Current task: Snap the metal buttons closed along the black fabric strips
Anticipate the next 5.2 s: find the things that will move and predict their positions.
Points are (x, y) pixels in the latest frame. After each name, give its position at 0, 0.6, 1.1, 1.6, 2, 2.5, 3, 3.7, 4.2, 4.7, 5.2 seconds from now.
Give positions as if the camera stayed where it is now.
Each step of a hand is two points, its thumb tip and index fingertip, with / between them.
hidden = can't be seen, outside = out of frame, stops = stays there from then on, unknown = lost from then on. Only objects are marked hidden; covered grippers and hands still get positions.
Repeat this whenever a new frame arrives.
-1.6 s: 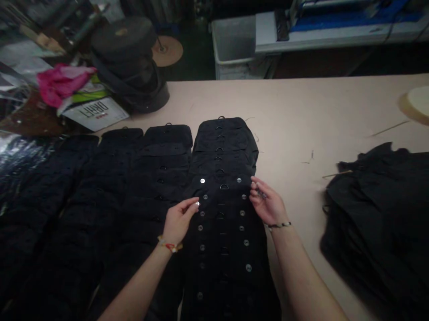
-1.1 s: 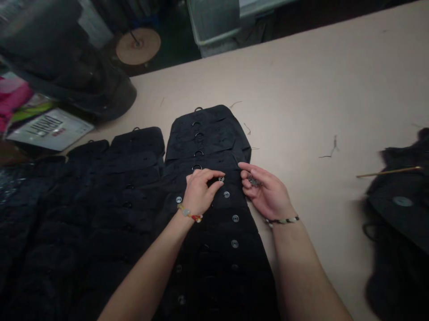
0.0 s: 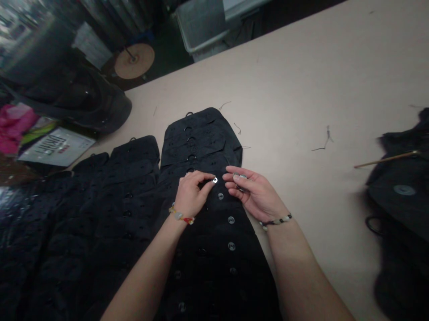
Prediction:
handful of silver metal discs: (241, 187) (244, 188) (242, 188) (240, 188) (230, 193) (230, 194) (233, 194) (244, 188) (241, 192) stops
left hand: (214, 181)/(216, 179) (213, 181)/(215, 176) (221, 181)/(226, 179) (162, 188)/(163, 187) (163, 187)/(166, 187) (166, 185)/(168, 186) (177, 183)/(181, 178) (209, 160)/(210, 161) (210, 159)/(211, 162) (212, 159)/(210, 163) (219, 170)/(222, 163)
right hand: (232, 177)/(228, 168) (232, 173)/(227, 172) (226, 182)/(218, 181) (234, 177)/(225, 167) (217, 183)/(214, 178) (218, 183)/(214, 177) (220, 181)/(215, 179) (234, 172)/(226, 169) (228, 176)/(223, 175) (227, 175)/(224, 178) (227, 176)/(225, 182)

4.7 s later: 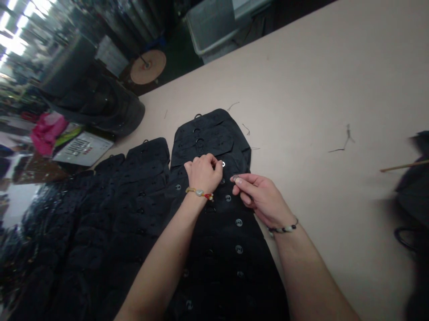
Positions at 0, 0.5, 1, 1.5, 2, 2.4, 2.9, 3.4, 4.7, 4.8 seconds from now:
silver metal snap disc: hidden (232, 180) (175, 171) (181, 170) stops
silver metal snap disc: hidden hidden hidden (234, 180) (235, 182) (229, 181) (220, 145) stops
left hand: (220, 161)/(218, 165) (226, 172)/(229, 165) (173, 169)/(177, 170) (179, 169)/(182, 171) (179, 172)/(179, 175) (223, 181)/(229, 175) (217, 144)/(218, 145) (221, 141)/(223, 138) (183, 153)/(185, 154) (180, 150)/(185, 151)
right hand: (235, 178)/(232, 180) (234, 179)/(233, 184) (234, 178)/(228, 177) (230, 181)/(225, 177) (231, 181)/(226, 177) (230, 181)/(231, 188) (244, 171)/(237, 170) stops

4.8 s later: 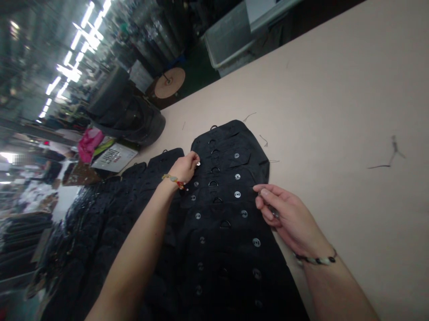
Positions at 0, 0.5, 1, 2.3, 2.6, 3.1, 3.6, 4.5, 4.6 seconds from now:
handful of silver metal discs: (273, 211) (276, 213) hidden (272, 214) (274, 212) (278, 209) (282, 205) (287, 206) (287, 203)
silver metal snap disc: hidden hidden (260, 190) (233, 145) stops
silver metal snap disc: hidden hidden hidden hidden hidden hidden (272, 184) (195, 156) (195, 155)
left hand: (196, 161)/(201, 162) (198, 164)/(203, 165) (260, 191)/(267, 191) (256, 192)/(263, 191) (256, 187)/(264, 187) (260, 185)/(264, 186) (267, 185)/(274, 183) (192, 154)/(193, 156) (195, 155)/(196, 156)
right hand: (259, 190)/(254, 189) (259, 190)/(253, 188) (259, 191)/(255, 193) (257, 190)/(252, 194) (258, 187)/(254, 191) (262, 183)/(260, 192) (272, 182)/(270, 190) (278, 184)/(278, 182) (280, 181)/(277, 184)

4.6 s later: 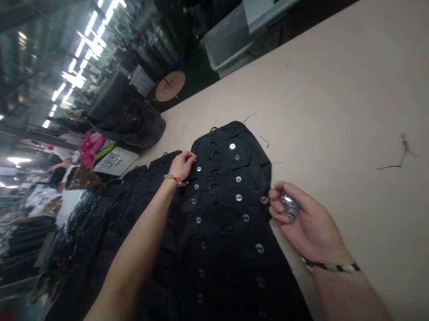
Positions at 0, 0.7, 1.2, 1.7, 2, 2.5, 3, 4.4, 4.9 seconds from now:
handful of silver metal discs: (290, 207) hidden hidden (331, 212) (327, 208) (321, 202) hidden hidden hidden
silver metal snap disc: (264, 200) (264, 200) (269, 202) (231, 128) (232, 128) (233, 127) (233, 127) (233, 127) hidden
silver metal snap disc: hidden hidden hidden hidden hidden (294, 185) (198, 142) (178, 163) hidden
left hand: (195, 157)/(196, 159) (220, 171)/(223, 168) (262, 203)/(268, 206) (231, 128)/(231, 127) (231, 128)/(232, 127) (289, 184)/(297, 181) (200, 142)/(198, 142) (128, 291)/(137, 273) unknown
right hand: (282, 184)/(279, 186) (274, 191)/(272, 186) (276, 204)/(274, 207) (314, 183)/(312, 183) (308, 184)/(303, 185) (290, 190)/(284, 190) (283, 200)/(272, 194) unknown

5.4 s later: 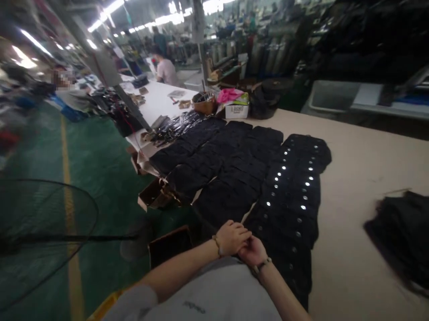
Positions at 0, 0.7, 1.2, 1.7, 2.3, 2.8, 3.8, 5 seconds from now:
handful of silver metal discs: hidden (213, 227) (221, 226) (227, 226) (227, 227) (228, 228) (227, 229) (234, 218)
left hand: (249, 241)/(251, 234) (210, 225)/(217, 220) (216, 228)/(221, 228) (224, 214)/(225, 214) (225, 215)/(226, 216) (224, 216)/(225, 217) (220, 221)/(222, 222) (224, 221)/(225, 222)
right hand: (241, 229)/(244, 228) (214, 222)/(215, 218) (215, 227)/(217, 224) (226, 222)/(228, 221) (225, 223)/(227, 222) (225, 223)/(227, 223) (227, 223)/(228, 221) (233, 212)/(234, 211)

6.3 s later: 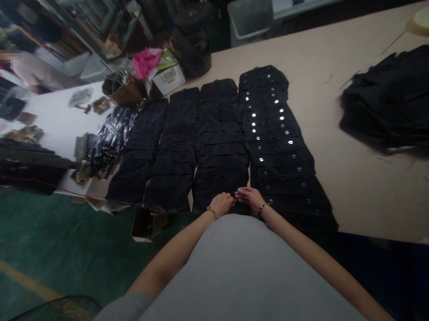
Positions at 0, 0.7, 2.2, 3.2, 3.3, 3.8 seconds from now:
left hand: (233, 205)/(232, 203) (202, 196)/(202, 195) (235, 187)/(237, 187) (236, 185)/(238, 185) (236, 185)/(238, 186) (235, 191)/(237, 191)

